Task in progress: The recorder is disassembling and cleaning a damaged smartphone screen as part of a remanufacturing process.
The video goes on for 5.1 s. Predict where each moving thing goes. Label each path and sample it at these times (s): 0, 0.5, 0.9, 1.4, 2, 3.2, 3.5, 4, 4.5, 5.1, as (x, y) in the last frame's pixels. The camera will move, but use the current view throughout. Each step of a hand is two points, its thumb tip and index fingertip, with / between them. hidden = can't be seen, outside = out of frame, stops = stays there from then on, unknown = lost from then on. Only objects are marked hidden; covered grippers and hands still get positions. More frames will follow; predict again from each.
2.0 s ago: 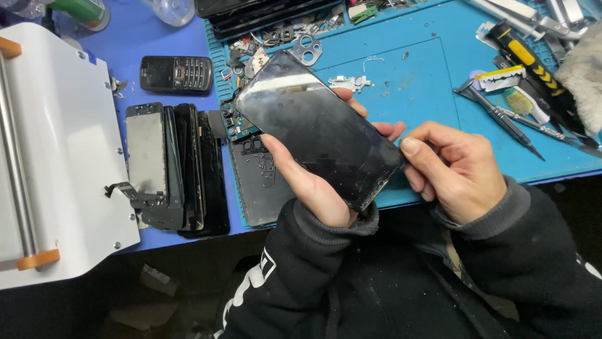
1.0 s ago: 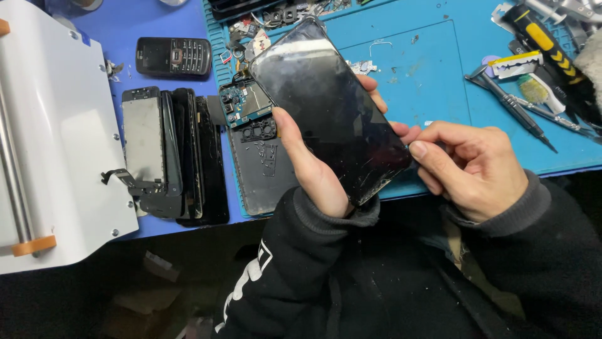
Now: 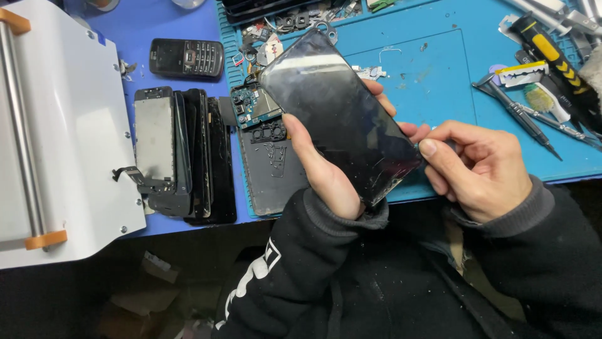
cracked black smartphone: (340, 117) (332, 127) (337, 119) (333, 123) (342, 118) (344, 119) (338, 123) (343, 123) (346, 124) (348, 119)
left hand: (278, 117)/(370, 104) (269, 139)/(358, 86) (271, 121)/(361, 82) (268, 121)/(362, 86) (281, 108)/(377, 90) (282, 109)/(375, 87) (276, 125)/(360, 86) (281, 119)/(368, 85) (287, 115)/(380, 94) (295, 114)/(387, 103)
right hand: (425, 147)/(414, 150) (430, 136)/(419, 143) (423, 137)/(410, 139) (412, 148)/(406, 150) (414, 151)/(402, 152) (415, 143)/(410, 150) (419, 132)/(406, 137) (420, 133)/(405, 128) (416, 142)/(405, 147) (418, 146)/(405, 145)

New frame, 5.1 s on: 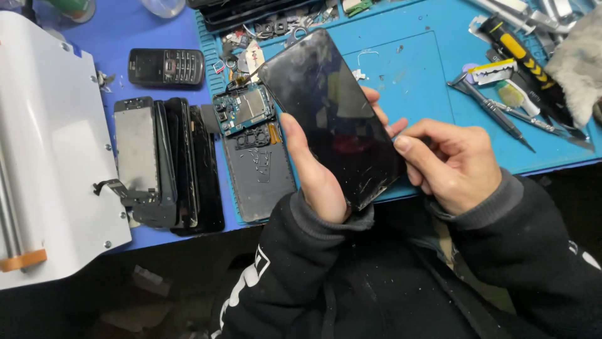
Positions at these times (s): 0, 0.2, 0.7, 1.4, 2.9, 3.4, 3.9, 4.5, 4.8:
cracked black smartphone: (331, 119) (330, 124) (344, 132) (339, 129) (343, 125) (331, 124) (339, 125) (340, 128) (329, 130)
thin blue plastic pry card: (397, 144) (409, 138) hidden hidden hidden hidden hidden hidden hidden
left hand: (278, 115)/(368, 102) (269, 117)/(357, 83) (292, 112)/(364, 97) (285, 110)/(373, 100) (281, 102)/(368, 87) (268, 110)/(351, 84) (279, 105)/(366, 90) (287, 113)/(364, 103) (265, 127)/(335, 85)
right hand: (402, 144)/(390, 143) (414, 139)/(390, 137) (405, 163)/(406, 169) (397, 157)/(396, 158) (402, 147)/(399, 136) (393, 132)/(389, 125) (397, 141)/(393, 128) (389, 141)/(388, 129) (388, 132)/(388, 137)

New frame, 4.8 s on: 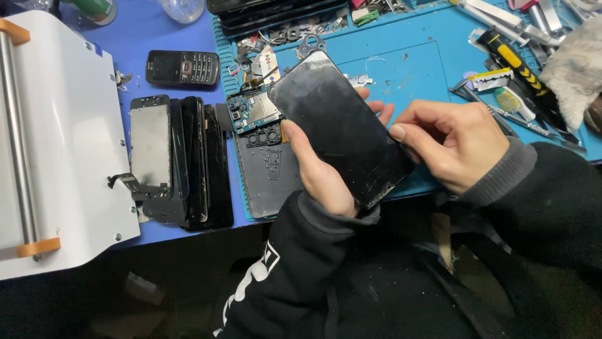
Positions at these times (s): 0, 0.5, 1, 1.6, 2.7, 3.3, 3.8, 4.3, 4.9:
cracked black smartphone: (340, 129) (349, 131) (355, 131) (361, 156) (358, 148) (364, 158) (360, 159) (357, 156) (361, 154)
thin blue plastic pry card: hidden hidden hidden hidden hidden hidden (402, 146) (399, 146) (410, 134)
left hand: (279, 124)/(347, 87) (293, 116)/(367, 94) (303, 111)/(381, 100) (273, 112)/(307, 62) (272, 113)/(323, 71) (286, 119)/(341, 88) (278, 122)/(339, 98) (282, 122)/(342, 99) (280, 122)/(332, 84)
right hand: (396, 132)/(395, 138) (398, 136)/(399, 145) (398, 130)/(395, 131) (405, 147)/(397, 140) (397, 132)/(394, 138) (400, 138)/(399, 147) (411, 148)/(401, 148) (408, 147)/(401, 149) (589, 135)/(586, 97)

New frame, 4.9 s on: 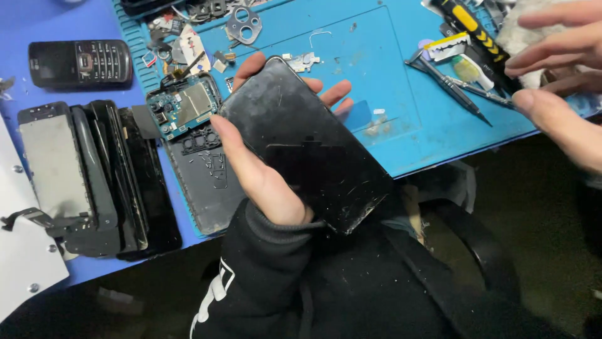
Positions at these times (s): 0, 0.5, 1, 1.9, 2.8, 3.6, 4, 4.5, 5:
cracked black smartphone: (306, 144) (306, 147) (305, 149) (304, 153) (265, 142) (284, 144) (287, 139) (272, 143) (282, 166)
thin blue plastic pry card: (357, 116) (348, 114) (339, 111) (335, 112) (290, 98) (332, 126) (332, 117) (309, 109) (297, 216)
razor blade with yellow tape: (448, 47) (448, 47) hidden hidden (399, 105) (330, 80) (340, 61) hidden hidden
left hand: (201, 120)/(261, 63) (194, 116)/(251, 59) (192, 113)/(248, 55) (188, 136)/(234, 72) (146, 170)/(161, 90) (190, 129)/(248, 89) (196, 123)/(256, 87) (165, 152)/(235, 87) (169, 163)/(262, 107)
right hand: (534, 94)/(530, 54) (500, 63)/(500, 52) (428, 63)/(418, 42) (419, 138)/(407, 119) (404, 117)/(410, 103) (351, 95)/(353, 79) (354, 71)/(350, 62) (366, 183)/(365, 163) (386, 191)/(370, 176)

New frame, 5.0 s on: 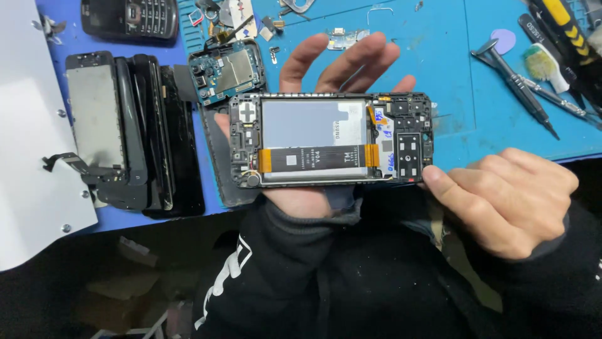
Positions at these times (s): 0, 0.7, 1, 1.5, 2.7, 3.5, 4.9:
cracked black smartphone: (331, 139) (332, 150) (330, 151) (333, 147) (339, 130) (360, 109) (358, 110)
thin blue plastic pry card: (340, 198) (343, 199) (338, 204) (340, 203) (397, 110) (422, 113) (413, 112)
razor blade with yellow tape: hidden hidden hidden hidden (480, 152) (427, 90) (413, 88)
left hand: (213, 120)/(320, 67) (221, 123)/(326, 80) (222, 125)/(321, 77) (217, 122)/(324, 73) (243, 100)/(289, 39) (285, 78)/(349, 45) (288, 78)/(345, 42)
right hand: (445, 184)/(431, 166) (440, 195)/(434, 182) (446, 196)/(437, 184) (446, 193)/(444, 181) (449, 176)/(450, 140) (434, 95)/(458, 76) (418, 90)/(431, 92)

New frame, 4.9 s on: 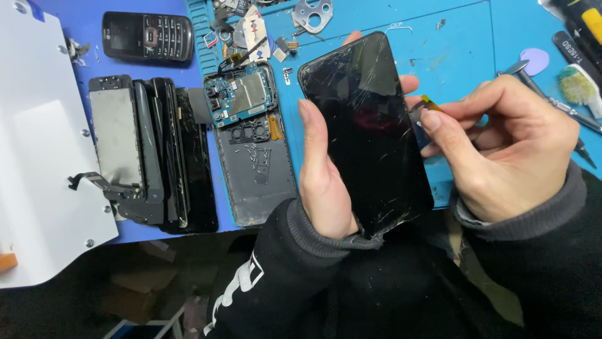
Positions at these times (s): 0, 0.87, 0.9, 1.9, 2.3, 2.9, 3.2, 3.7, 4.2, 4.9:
cracked black smartphone: (366, 134) (366, 137) (366, 137) (360, 135) (361, 138) (359, 143) (361, 142) (363, 146) (358, 150) (356, 136)
razor blade with yellow tape: (424, 110) (424, 104) (423, 103) (408, 75) (408, 67) (406, 67) (410, 59) (409, 58) (409, 79) (405, 92)
left hand: (292, 102)/(353, 61) (297, 101)/(387, 91) (296, 99)/(385, 90) (285, 100)/(353, 51) (294, 103)/(353, 60) (285, 114)/(337, 27) (283, 114)/(339, 26) (288, 119)/(342, 27) (276, 126)/(333, 30) (280, 102)/(339, 33)
right hand: (429, 112)/(444, 115) (429, 106)/(448, 118) (428, 107)/(447, 120) (411, 82)/(419, 74) (411, 71)/(422, 67) (402, 77)/(420, 57) (400, 72)/(416, 37) (403, 66)/(419, 57) (403, 92)/(411, 88) (406, 102)/(411, 103)

